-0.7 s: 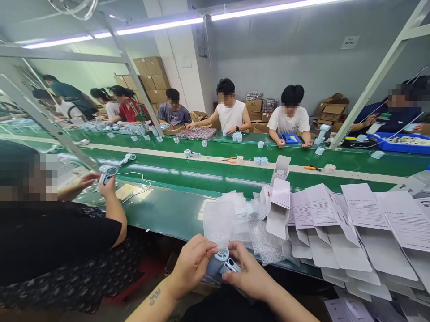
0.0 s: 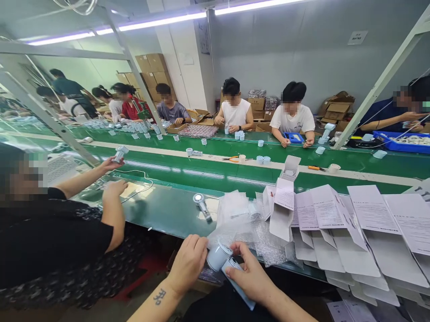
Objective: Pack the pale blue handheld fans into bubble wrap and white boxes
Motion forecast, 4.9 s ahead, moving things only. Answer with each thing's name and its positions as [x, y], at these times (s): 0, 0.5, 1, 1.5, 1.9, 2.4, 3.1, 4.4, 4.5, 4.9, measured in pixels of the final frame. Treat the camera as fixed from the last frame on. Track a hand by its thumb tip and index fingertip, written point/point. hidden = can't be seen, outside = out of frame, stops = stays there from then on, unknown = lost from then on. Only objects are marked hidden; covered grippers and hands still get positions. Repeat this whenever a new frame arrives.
pale blue handheld fan: [228, 267] [234, 267] [239, 267] [233, 284] [217, 281] [222, 209] [226, 153] [244, 159] [246, 160] [245, 163]
clear bubble wrap bag: [226, 236] [220, 241] [218, 242] [230, 269] [221, 272] [225, 205] [228, 151] [244, 158] [246, 159] [245, 162]
white product box: [283, 208] [283, 208] [283, 208] [283, 208] [283, 208] [286, 206] [235, 170] [249, 161] [249, 161] [252, 157]
pale blue handheld fan: [202, 207] [202, 207] [202, 207] [202, 207] [202, 207] [202, 207] [202, 207] [202, 207] [202, 207] [211, 200]
left hand: [203, 244]/[207, 246] [213, 258]/[219, 259] [223, 273]/[236, 266] [218, 270]/[221, 259] [192, 242]/[193, 228] unknown
right hand: [226, 272]/[230, 253] [228, 266]/[231, 251] [231, 258]/[239, 250] [244, 274]/[244, 278] [233, 264]/[224, 261] [269, 224]/[251, 214] [240, 159]/[240, 161] [243, 167]/[242, 159] [247, 167]/[246, 159] [249, 169]/[249, 160]

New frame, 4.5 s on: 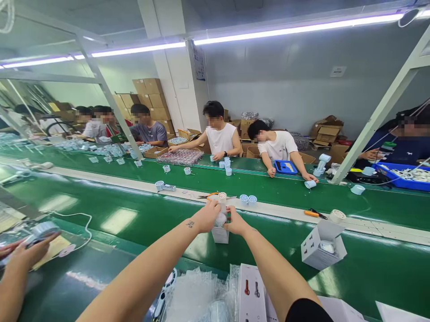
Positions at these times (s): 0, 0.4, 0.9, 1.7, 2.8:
white product box: [220, 230] [223, 226] [223, 248] stops
pale blue handheld fan: [163, 296] [165, 297] [167, 299] outside outside
clear bubble wrap bag: hidden hidden [195, 302] [191, 294] [160, 303]
left hand: [211, 219]/[222, 212] [217, 236]/[223, 230] [168, 308]/[163, 312] [191, 282]/[190, 278] [140, 275]/[135, 287]
right hand: [224, 227]/[223, 212] [227, 230]/[228, 212] [228, 214]/[236, 195] outside outside

